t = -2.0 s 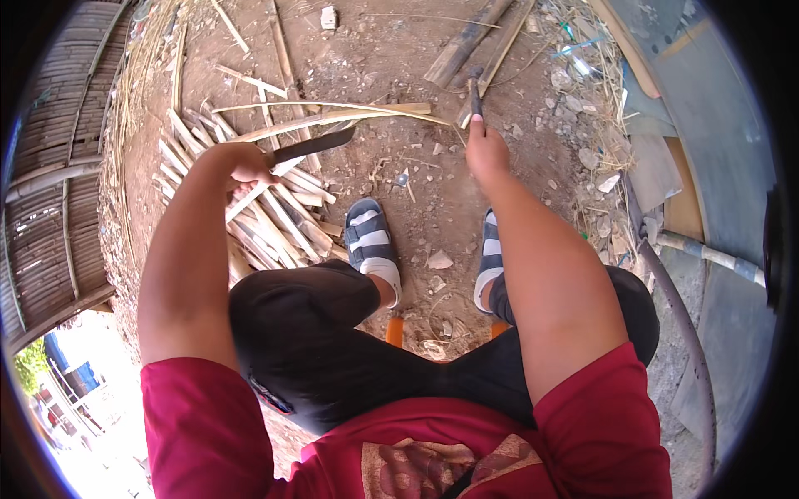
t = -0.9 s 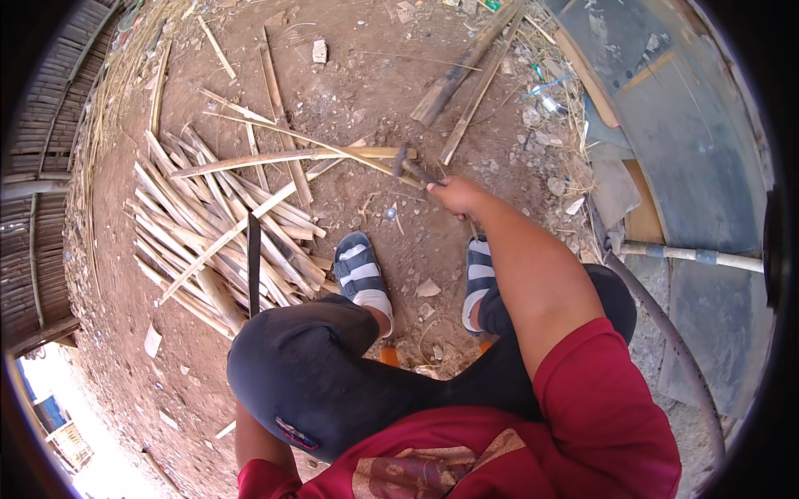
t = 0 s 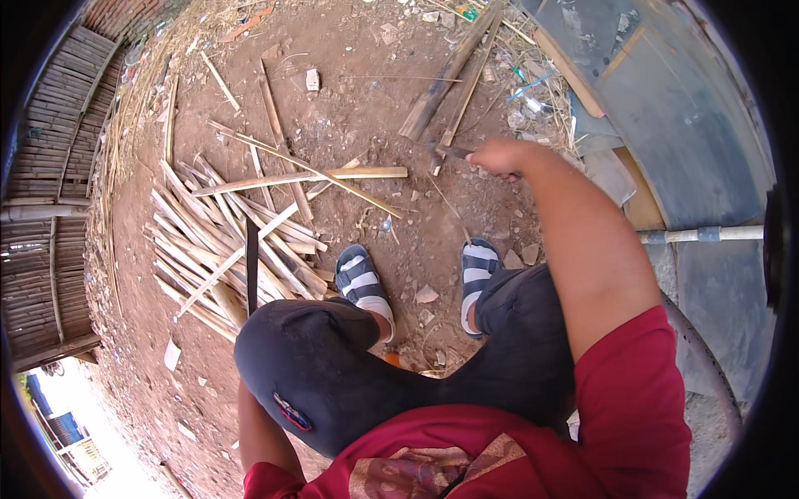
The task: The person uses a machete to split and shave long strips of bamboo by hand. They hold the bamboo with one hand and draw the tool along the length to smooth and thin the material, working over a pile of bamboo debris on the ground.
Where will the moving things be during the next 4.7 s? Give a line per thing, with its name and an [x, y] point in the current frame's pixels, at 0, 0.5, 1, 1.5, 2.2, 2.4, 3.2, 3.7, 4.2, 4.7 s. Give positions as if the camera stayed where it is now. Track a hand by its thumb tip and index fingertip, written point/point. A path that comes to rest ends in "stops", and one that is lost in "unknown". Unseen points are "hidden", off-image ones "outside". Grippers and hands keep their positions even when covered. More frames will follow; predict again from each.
machete: [251, 272] [199, 272] [429, 14] [475, 52] [464, 40] [475, 35] [455, 35] [446, 15] outside [323, 128]
hammer: [452, 151] [529, 172] [510, 192] stops
wide bamboo strip: [300, 177] [300, 177] [300, 177] [300, 177] [300, 177] [300, 177] [302, 181] [309, 188] [221, 13] outside
thin bamboo strip: [308, 167] [308, 167] [308, 167] [298, 155] [316, 139] stops
left hand: [262, 330]/[264, 328] [200, 324]/[215, 318] [439, 42]/[429, 47] [381, 188]/[370, 206] [403, 199]/[382, 199] [401, 194]/[375, 180] [378, 197]/[356, 188] [337, 206]/[346, 209] [245, 129]/[223, 165] [310, 198]/[283, 226]
right hand: [470, 158]/[493, 174] [535, 194]/[543, 185] [426, 105]/[414, 77] [497, 106]/[500, 115] [488, 89]/[488, 107] [497, 84]/[494, 101] [484, 89]/[483, 108] [491, 61]/[477, 100] [540, 112]/[525, 82] [469, 164]/[474, 121]

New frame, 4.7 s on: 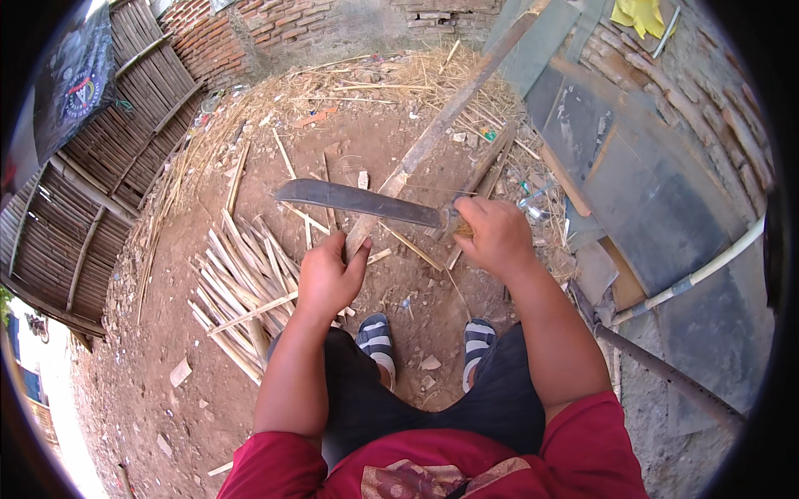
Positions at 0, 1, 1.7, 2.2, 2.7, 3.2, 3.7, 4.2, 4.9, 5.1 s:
machete: [381, 206] [377, 223] [393, 195] [389, 197] [371, 229] [399, 189] [411, 187] [450, 140] [379, 201] [393, 226]
wide bamboo strip: [437, 128] [442, 150] [446, 148] [437, 153] [447, 166] [438, 170] [447, 170] [426, 211] [358, 218] [352, 201]
left hand: [367, 243]/[345, 258] [385, 248]/[370, 258] [390, 250]/[374, 260] [382, 253]/[368, 260] [382, 257]/[367, 258] [374, 259]/[360, 260] [382, 257]/[367, 258] [359, 263]/[346, 259] [268, 181]/[217, 132] [259, 152]/[289, 126]
right hand: [458, 236]/[459, 210] [446, 235]/[451, 222] [457, 240]/[459, 217] [454, 238]/[458, 223] [441, 249]/[442, 232] [466, 223]/[470, 209] [476, 223]/[481, 208] [471, 211]/[478, 187] [436, 252]/[433, 228] [427, 262]/[425, 235]

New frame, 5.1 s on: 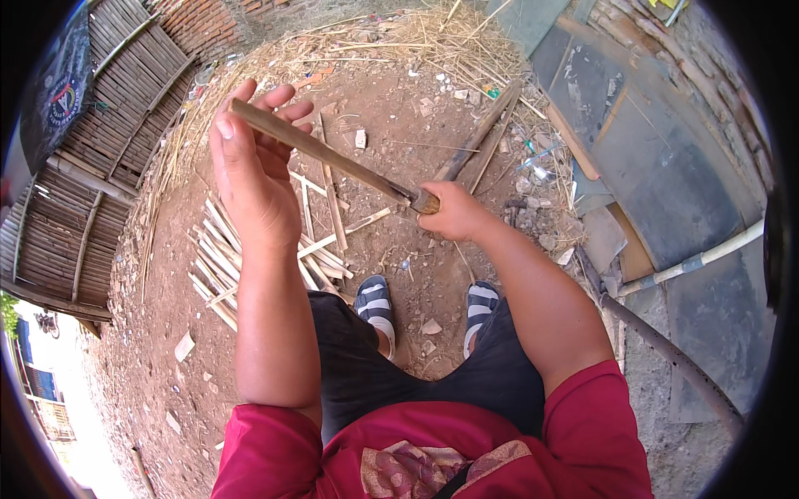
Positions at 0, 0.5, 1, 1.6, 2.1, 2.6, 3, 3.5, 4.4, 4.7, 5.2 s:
machete: [385, 183] [376, 163] [380, 140] [382, 217] [388, 196] [375, 190] [370, 190] [366, 199] [407, 112] [496, 83] [582, 90]
wide bamboo strip: [335, 158] [323, 182] [324, 182] [326, 183] [329, 182] [323, 186] [311, 181] [301, 196] [288, 169] [350, 177] [490, 147]
left hand: [212, 112]/[254, 82] [167, 124]/[212, 126] [200, 102]/[220, 115] [225, 87]/[241, 98] [217, 97]/[236, 107] [207, 112]/[227, 123] [199, 111]/[218, 123] [174, 148]/[190, 150] [81, 265]/[106, 263] [87, 337]/[111, 323] [324, 218]/[291, 175]
right hand: [422, 221]/[419, 192] [425, 210]/[432, 184] [409, 203]/[427, 187] [412, 247]/[432, 241] [413, 245]/[433, 237] [406, 246]/[425, 232] [399, 244]/[420, 230] [393, 258]/[411, 247] [398, 187]/[413, 185] [448, 127]/[458, 134] [523, 131]/[536, 128]

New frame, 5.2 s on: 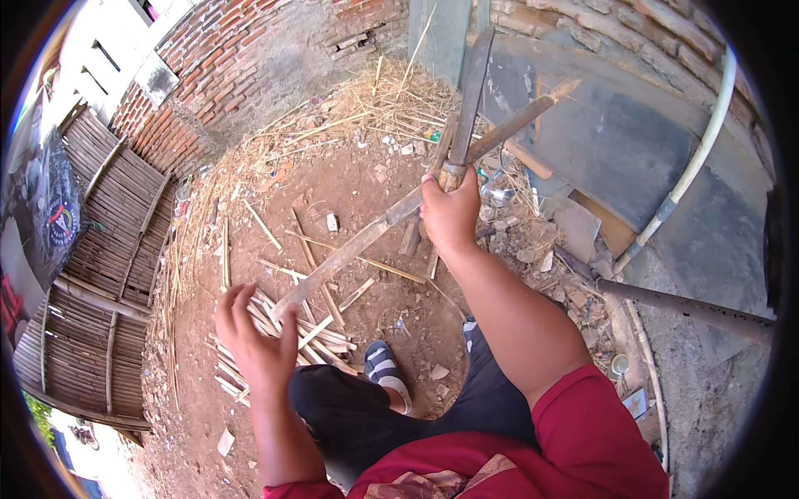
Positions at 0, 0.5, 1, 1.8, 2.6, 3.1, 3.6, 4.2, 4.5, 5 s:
machete: [467, 115] [353, 130] [346, 165] [334, 237] [344, 222] [362, 189] [357, 189] [367, 209] [330, 260] [459, 123]
wide bamboo strip: [406, 206] [381, 186] [325, 201] [328, 227] [325, 243] [317, 261] [321, 262] [329, 283] [325, 280] [282, 262]
left hand: [286, 310]/[249, 286] [315, 296]/[298, 290] [284, 310]/[274, 322] [277, 363]/[268, 377] [277, 391]/[271, 402] [264, 413]/[258, 423] [269, 413]/[263, 420] [270, 418]/[261, 424] [273, 417]/[266, 425] [250, 429]/[249, 440]
right hand: [428, 179]/[440, 170] [389, 209]/[404, 184] [407, 205]/[412, 182] [398, 240]/[397, 220] [406, 242]/[406, 219] [419, 219]/[421, 196] [413, 217]/[418, 200] [426, 226]/[425, 208] [395, 258]/[391, 242] [462, 178]/[474, 170]

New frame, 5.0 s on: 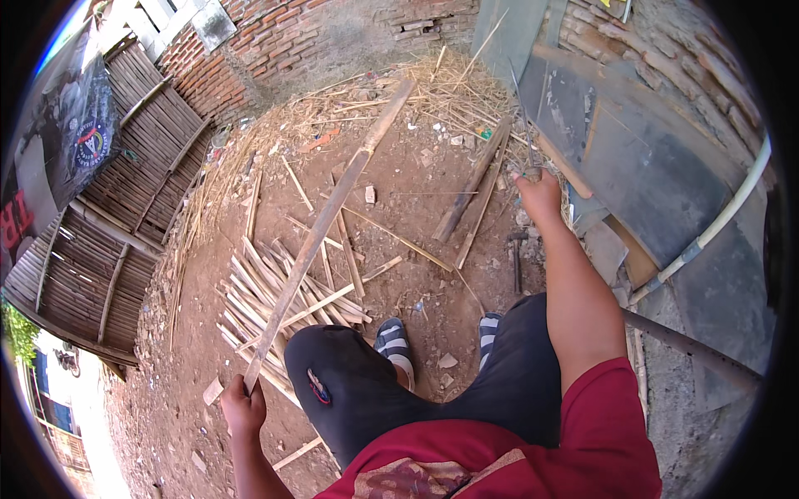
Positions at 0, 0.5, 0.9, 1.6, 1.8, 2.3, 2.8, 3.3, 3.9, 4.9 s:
machete: [524, 125] [355, 279] [371, 230] [364, 252] [425, 144] [410, 164] [377, 235] [366, 271] [352, 294] [400, 193]
wide bamboo strip: [325, 218] [363, 227] [371, 227] [382, 236] [366, 227] [345, 227] [358, 244] [372, 241] [374, 231] [370, 232]
left hand: [253, 381]/[249, 392] [274, 374]/[268, 381] [289, 370]/[282, 379] [295, 364]/[285, 372] [279, 372]/[269, 381] [258, 380]/[253, 387] [265, 385]/[260, 391] [270, 378]/[264, 384] [286, 369]/[279, 374] [305, 369]/[297, 383]
right hand: [517, 176]/[529, 172] [426, 256]/[423, 240] [443, 238]/[440, 216] [436, 251]/[434, 231] [473, 197]/[478, 177] [471, 202]/[472, 184] [443, 235]/[445, 218] [440, 252]/[438, 234] [425, 271]/[415, 251] [458, 221]/[464, 204]

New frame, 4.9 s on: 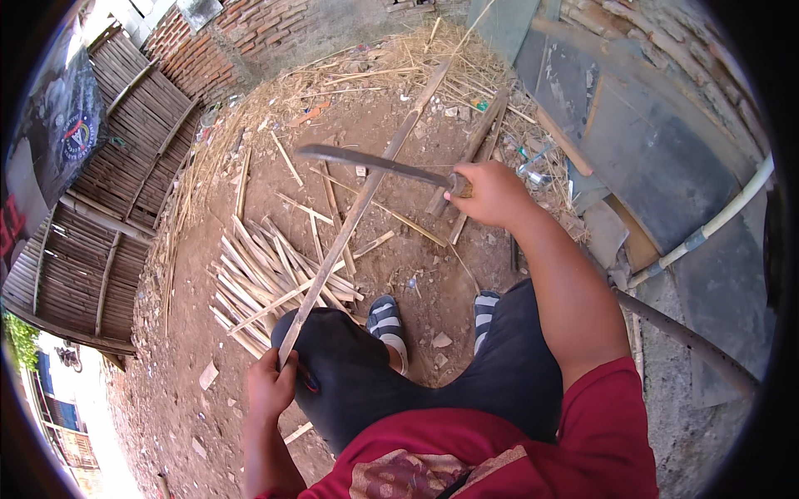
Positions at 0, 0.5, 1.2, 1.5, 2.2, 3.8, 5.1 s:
machete: [390, 166] [401, 149] [374, 166] [363, 195] [396, 139] [419, 117] [409, 154]
wide bamboo strip: [358, 208] [352, 209] [353, 203] [352, 213] [339, 214] [349, 202] [300, 218]
left hand: [294, 354]/[286, 368] [289, 355]/[287, 367] [274, 357]/[264, 370] [266, 360]/[259, 368] [248, 368]/[243, 377] [260, 341]/[251, 334] [141, 262]/[159, 192]
right hand: [452, 197]/[458, 178] [454, 190]/[458, 170] [430, 205]/[436, 181] [427, 216]/[429, 192] [454, 187]/[457, 164] [460, 181]/[468, 163] [394, 191]/[400, 202]

